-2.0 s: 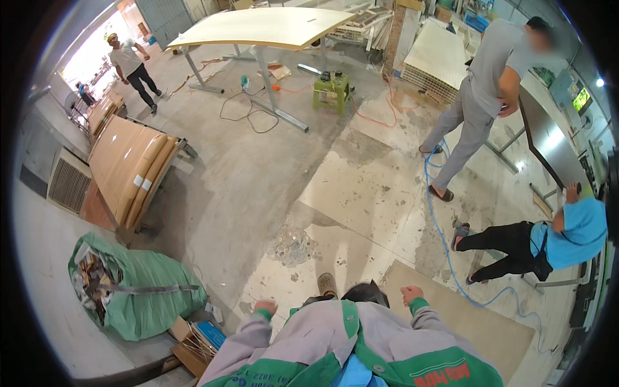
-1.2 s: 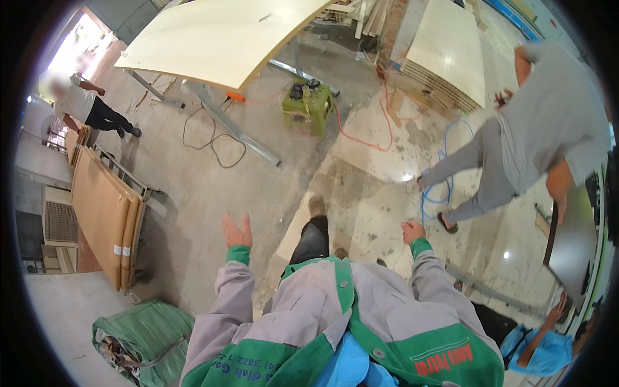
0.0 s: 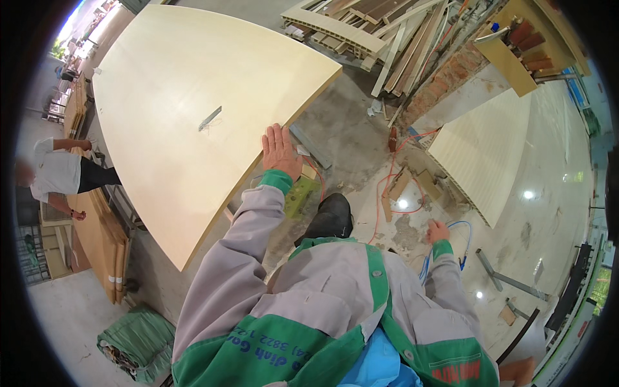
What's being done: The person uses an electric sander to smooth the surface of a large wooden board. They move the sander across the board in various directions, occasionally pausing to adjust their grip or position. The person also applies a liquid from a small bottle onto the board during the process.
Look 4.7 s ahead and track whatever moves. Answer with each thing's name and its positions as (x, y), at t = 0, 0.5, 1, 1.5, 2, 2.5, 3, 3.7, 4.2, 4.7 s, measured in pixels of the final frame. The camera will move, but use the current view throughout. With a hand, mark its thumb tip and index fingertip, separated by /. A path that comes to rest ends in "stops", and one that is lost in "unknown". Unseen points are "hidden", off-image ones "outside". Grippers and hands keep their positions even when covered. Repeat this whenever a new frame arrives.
small flat metal blade: (210, 118) (210, 118) (210, 118) (210, 118) (287, 87) (325, 79) (364, 74) (555, 50) hidden hidden
left hand: (299, 156)/(282, 127) (305, 141)/(303, 116) (306, 150)/(296, 125) (212, 146)/(194, 143) (286, 104)/(288, 103) (247, 179)/(223, 219) (260, 162)/(266, 162) (280, 138)/(268, 116) (255, 136)/(231, 125) (264, 158)/(245, 132)
right hand: (428, 220)/(426, 226) (344, 75)/(349, 86) (338, 75)/(343, 88) (380, 72)/(379, 75) (314, 69)/(299, 54) (344, 68)/(343, 79) (374, 80)/(370, 80) (550, 70)/(552, 60) unknown

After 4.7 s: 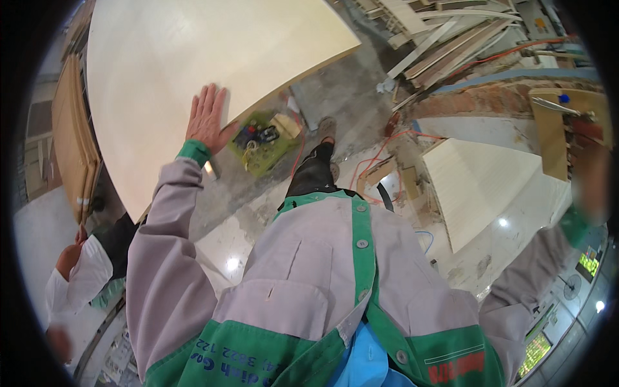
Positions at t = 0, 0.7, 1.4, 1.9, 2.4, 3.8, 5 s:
left hand: (235, 121)/(221, 88) (250, 115)/(240, 78) (212, 284)/(211, 285) (237, 277)/(244, 278) (151, 254)/(155, 254) (102, 125)/(107, 125) (120, 114)/(120, 113)

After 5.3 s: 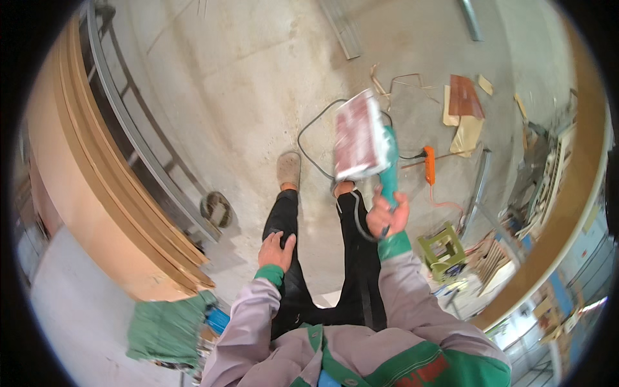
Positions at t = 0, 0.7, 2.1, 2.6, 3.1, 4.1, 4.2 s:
teal electric sander: (369, 140) (385, 343) (435, 367) (471, 341) (456, 351) (448, 359) (446, 361)
left hand: (292, 235)/(280, 232) (407, 342)/(414, 317) (448, 374)/(448, 373) (484, 345)/(485, 339) (477, 351)/(477, 345) (470, 355)/(469, 349) (466, 357)/(464, 352)
right hand: (398, 192)/(379, 186) (364, 379)/(391, 354) (425, 371)/(438, 368) (463, 357)/(470, 350) (449, 364)/(462, 354) (442, 372)/(456, 357) (438, 374)/(452, 359)

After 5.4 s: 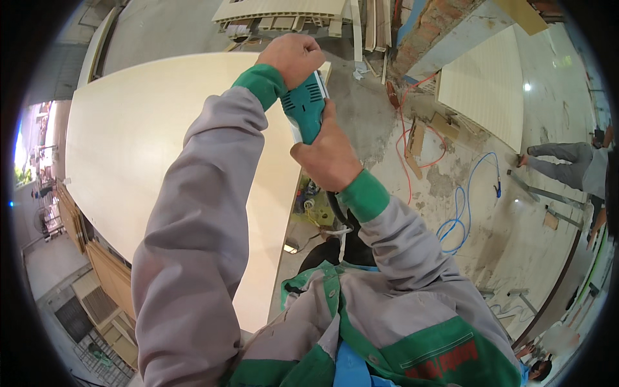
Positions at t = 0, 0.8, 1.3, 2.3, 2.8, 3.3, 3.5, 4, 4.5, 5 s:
teal electric sander: (306, 103) (323, 48) (228, 147) (270, 150) (241, 315) (233, 330) (262, 339) (257, 343) (208, 302) (227, 283)
left hand: (315, 55)/(313, 53) (326, 9)/(318, 15) (202, 120)/(205, 124) (243, 109)/(241, 111) (213, 301)/(222, 295) (213, 327)/(213, 321) (236, 335)/(239, 329) (232, 344)/(237, 337) (199, 318)/(201, 308) (267, 321)/(266, 308)
right hand: (300, 144)/(334, 104) (318, 81)/(342, 52) (243, 181)/(244, 134) (291, 186)/(277, 150) (262, 335)/(238, 302) (251, 337)/(230, 319) (274, 345)/(249, 326) (271, 345)/(248, 330) (209, 305)/(176, 291) (231, 290)/(195, 267)

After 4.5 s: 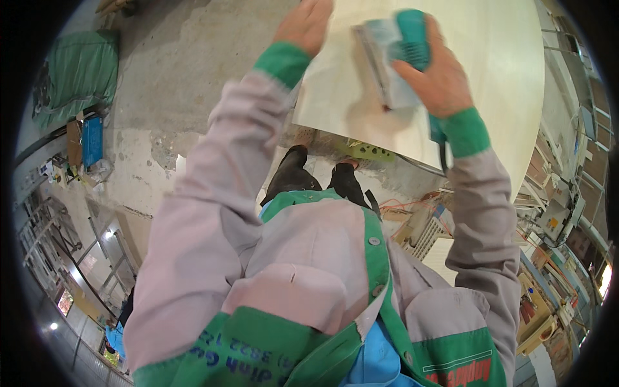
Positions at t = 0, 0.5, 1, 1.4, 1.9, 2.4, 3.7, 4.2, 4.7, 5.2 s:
teal electric sander: (399, 58) (446, 120) (310, 40) (293, 116) (304, 102) (353, 20) (512, 178) (523, 108) (437, 42) (513, 98)
left hand: (327, 6)/(324, 9) (301, 122)/(305, 112) (241, 84)/(250, 82) (297, 59)/(302, 65) (297, 39)/(299, 56) (281, 20)/(275, 33) (292, 45)/(287, 59) (290, 45)/(286, 59) (293, 42)/(290, 59) (295, 43)/(289, 57)
right hand: (401, 62)/(431, 18) (444, 129)/(483, 103) (319, 69)/(334, 3) (300, 137)/(289, 98) (316, 126)/(301, 83) (355, 25)/outside (521, 178)/(533, 186) (529, 104)/(547, 107) (442, 53)/(467, 22) (516, 91)/(539, 93)

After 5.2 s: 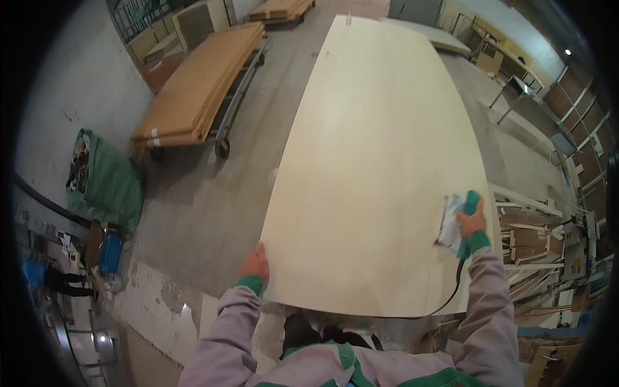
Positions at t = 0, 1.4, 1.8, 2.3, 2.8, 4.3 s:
teal electric sander: (458, 221) (277, 265) (273, 225) (371, 165) (351, 269) (426, 290)
left hand: (260, 242)/(261, 250) (183, 327)/(184, 334) (192, 310)/(191, 315) (221, 168)/(221, 169) (236, 142)/(233, 146) (364, 126)/(377, 110)
right hand: (458, 213)/(482, 195) (275, 270)/(305, 237) (269, 229)/(302, 199) (368, 161)/(405, 154) (353, 263)/(390, 291) (437, 281)/(458, 311)

